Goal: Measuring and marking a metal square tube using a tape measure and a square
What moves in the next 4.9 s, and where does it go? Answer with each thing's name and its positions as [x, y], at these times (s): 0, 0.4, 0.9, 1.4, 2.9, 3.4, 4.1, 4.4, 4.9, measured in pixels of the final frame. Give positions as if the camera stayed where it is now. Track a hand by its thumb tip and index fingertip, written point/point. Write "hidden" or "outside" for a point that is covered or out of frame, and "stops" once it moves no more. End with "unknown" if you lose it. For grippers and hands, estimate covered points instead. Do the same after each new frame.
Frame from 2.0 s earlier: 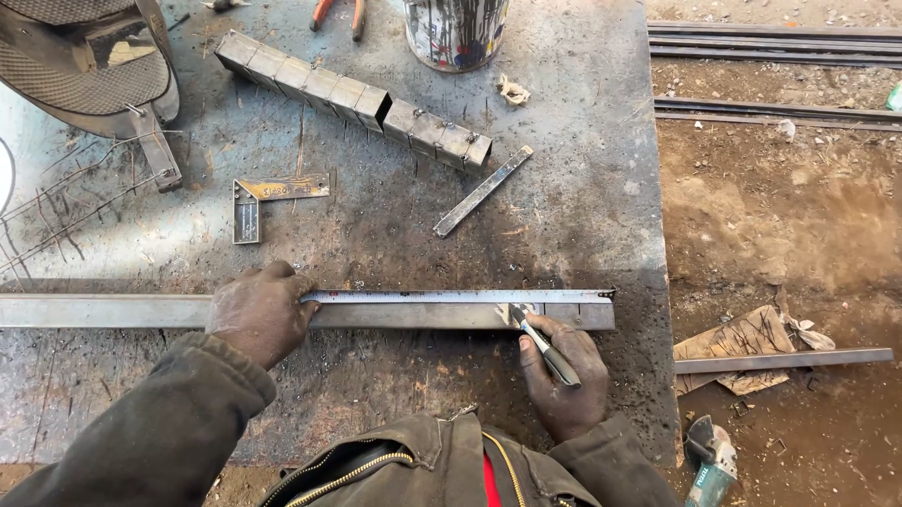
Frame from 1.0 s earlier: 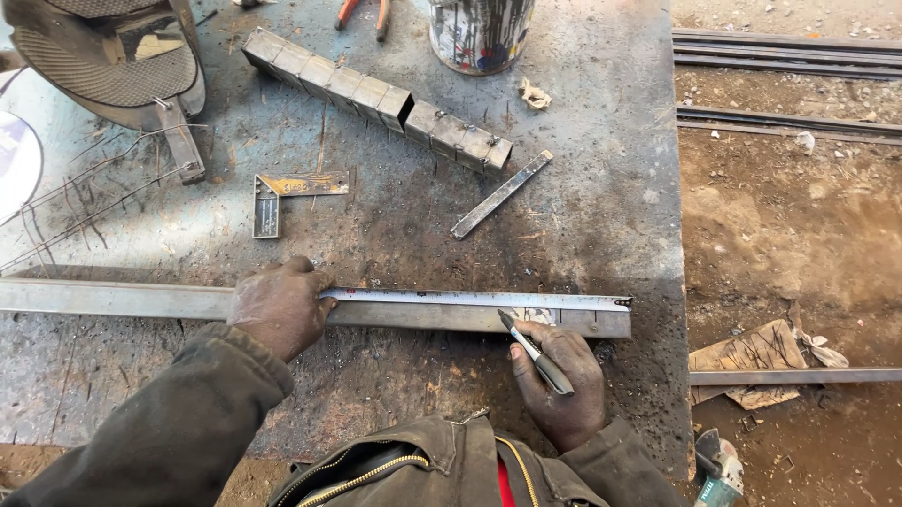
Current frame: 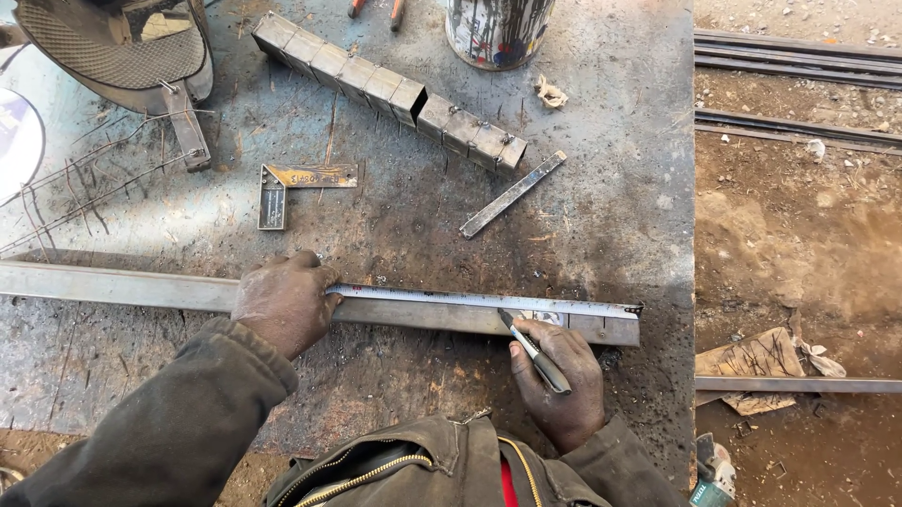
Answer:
black and silver marker pen: [534, 352] [540, 359] hidden hidden [495, 369] [491, 363] [496, 367] [471, 363] [449, 360]
tape measure with white blade: [472, 299] [473, 299] [414, 294] [507, 292] [440, 300] stops
left hand: [340, 300]/[334, 283] [343, 303]/[333, 284] [329, 288]/[333, 280] [345, 268]/[343, 263] [263, 298]/[255, 286] stops

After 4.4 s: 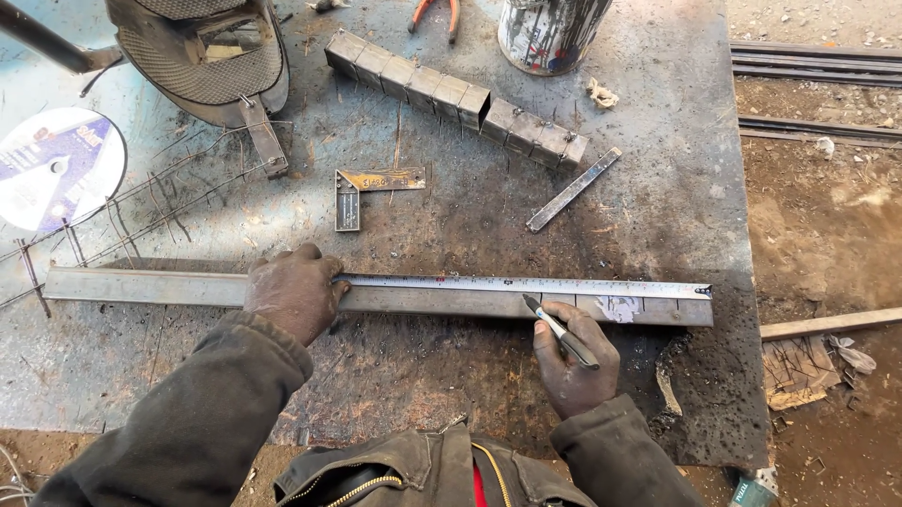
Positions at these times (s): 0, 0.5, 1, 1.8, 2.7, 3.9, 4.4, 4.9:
black and silver marker pen: [561, 332] [541, 330] [540, 329] [503, 323] [511, 331] [495, 433] [455, 342] [448, 331]
tape measure with white blade: [513, 284] [515, 285] [515, 285] [512, 282] [510, 279] [483, 295] [447, 283] [450, 282]
left hand: [347, 285]/[337, 276] [347, 286]/[336, 277] [347, 285]/[336, 278] [346, 286]/[334, 277] [333, 293]/[334, 273] [316, 286]/[307, 282] [235, 278]/[229, 271] [238, 277]/[232, 269]
right hand: [544, 324]/[547, 307] [524, 323]/[526, 303] [524, 320]/[525, 302] [487, 318]/[488, 300] [493, 321]/[495, 306] [480, 404]/[489, 383] [439, 332]/[443, 312] [434, 322]/[441, 304]

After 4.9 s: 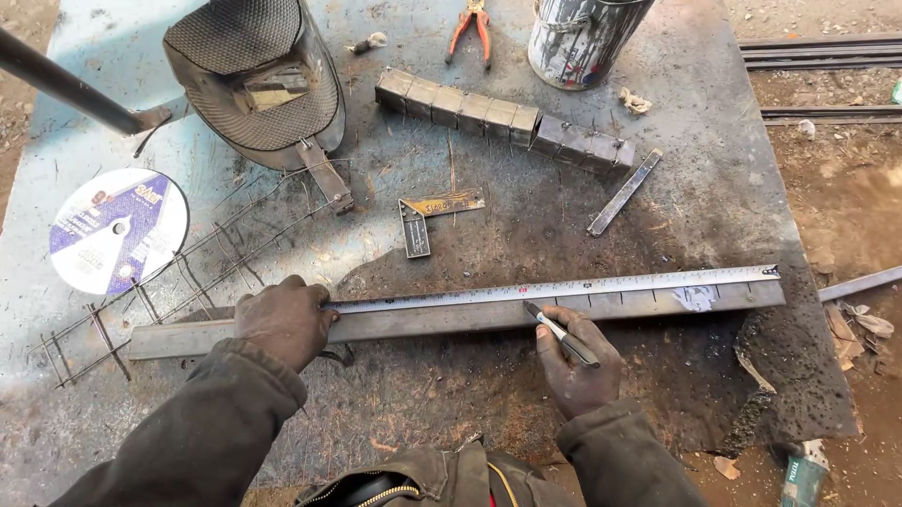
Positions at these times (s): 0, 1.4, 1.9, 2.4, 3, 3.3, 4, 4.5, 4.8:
black and silver marker pen: [561, 335] [526, 337] [522, 336] [526, 337] [484, 336] [483, 335] [489, 340] [462, 338] [451, 335]
right hand: [545, 328]/[547, 310] [509, 331]/[509, 314] [506, 329]/[506, 312] [509, 331]/[507, 319] [468, 332]/[467, 314] [467, 330]/[467, 313] [473, 334]/[471, 321] [445, 334]/[444, 317] [434, 332]/[431, 315]

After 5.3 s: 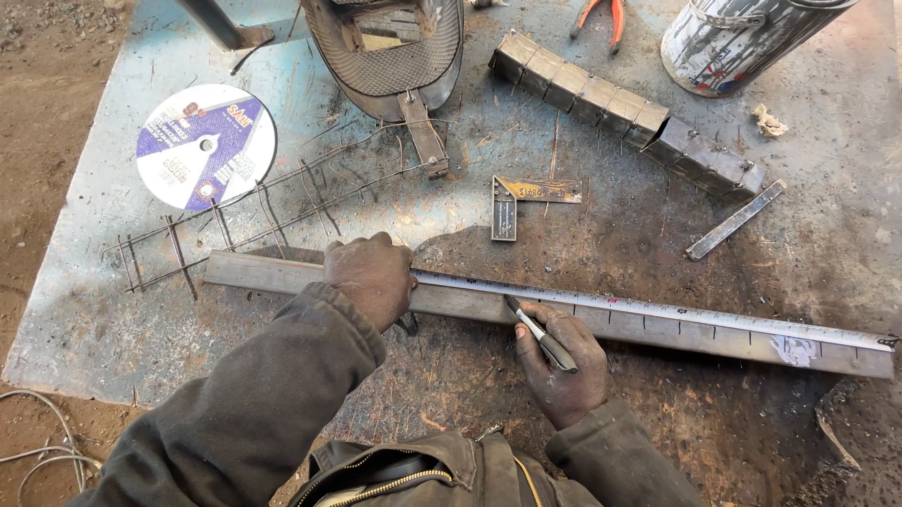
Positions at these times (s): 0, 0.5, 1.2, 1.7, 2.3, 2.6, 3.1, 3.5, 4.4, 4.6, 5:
black and silver marker pen: [541, 334] [553, 348] [614, 450] [530, 484] [496, 356] [495, 339] [489, 333] [489, 334] [449, 327] stops
tape measure with white blade: [638, 307] [644, 308] [611, 325] [530, 314] [548, 300] stops
left hand: [414, 280]/[401, 270] [414, 281]/[400, 271] [396, 293]/[392, 289] [298, 274]/[296, 280] [278, 277]/[274, 276] [283, 271]/[282, 268] [278, 263]/[276, 262] stops
right hand: [524, 327]/[524, 307] [536, 340]/[535, 323] [591, 431]/[600, 408] [505, 459]/[514, 434] [474, 341]/[481, 326] [483, 324]/[487, 312] [473, 316]/[479, 304] [475, 315]/[478, 303] [433, 313]/[436, 303] stops

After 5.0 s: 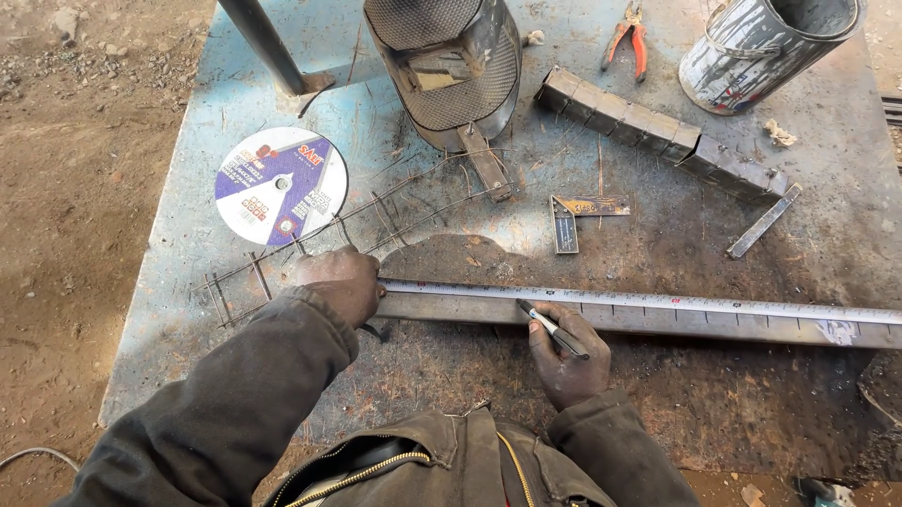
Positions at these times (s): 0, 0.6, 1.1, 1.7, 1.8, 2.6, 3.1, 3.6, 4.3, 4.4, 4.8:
black and silver marker pen: [552, 330] [556, 333] [529, 331] [525, 327] [524, 326] [520, 326] [522, 327] [505, 327] [484, 319] stops
tape measure with white blade: [637, 300] [637, 299] [638, 302] [619, 298] [617, 298] [616, 298] [615, 298] [604, 299] stops
left hand: [375, 286]/[369, 286] [376, 286]/[369, 287] [374, 287]/[368, 287] [342, 282]/[337, 287] [342, 280]/[338, 285] [343, 283]/[339, 280] [344, 283]/[338, 280] [323, 293]/[316, 284] [323, 282]/[319, 279] stops
right hand: [537, 316]/[539, 307] [536, 327]/[538, 314] [514, 323]/[514, 311] [509, 317]/[512, 305] [507, 314]/[511, 303] [501, 317]/[504, 307] [506, 321]/[507, 310] [489, 324]/[487, 308] [467, 313]/[473, 302] stops

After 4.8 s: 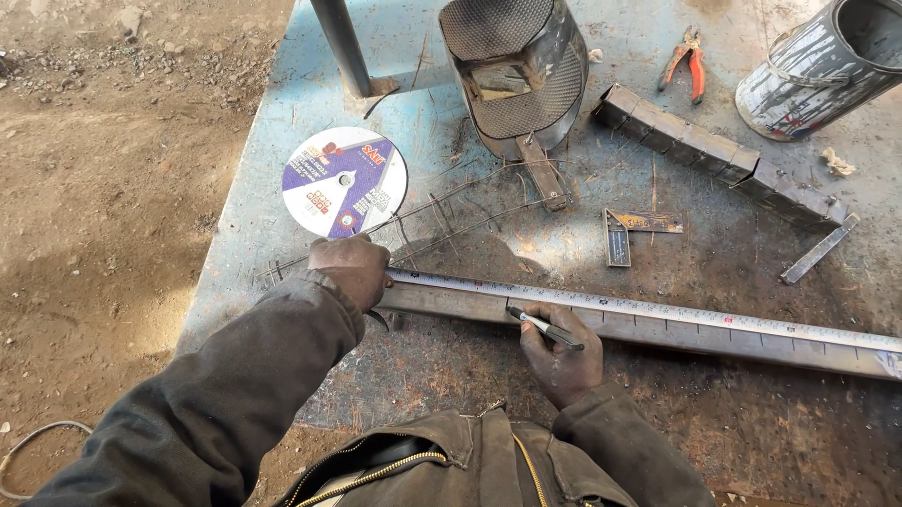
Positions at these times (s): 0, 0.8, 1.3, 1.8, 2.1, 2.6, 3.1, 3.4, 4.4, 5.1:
black and silver marker pen: [545, 328] [635, 391] outside [675, 479] [573, 415] [528, 344] [505, 324] [503, 323] [506, 327] [472, 323]
tape measure with white blade: [660, 311] [665, 315] [666, 318] [643, 310] [637, 315] [621, 305] [613, 301] [611, 301] [608, 301] [594, 301]
left hand: [385, 277]/[381, 275] [382, 286]/[375, 279] [397, 289]/[379, 287] [366, 281]/[349, 275] [364, 286]/[337, 279] [367, 280]/[342, 268] stops
right hand: [528, 319]/[529, 309] [612, 379]/[612, 362] [687, 502]/[684, 482] [649, 464]/[652, 444] [551, 402]/[551, 384] [509, 338]/[510, 323] [489, 316]/[493, 302] [488, 314]/[491, 300] [489, 319]/[491, 310] [456, 316]/[458, 301]

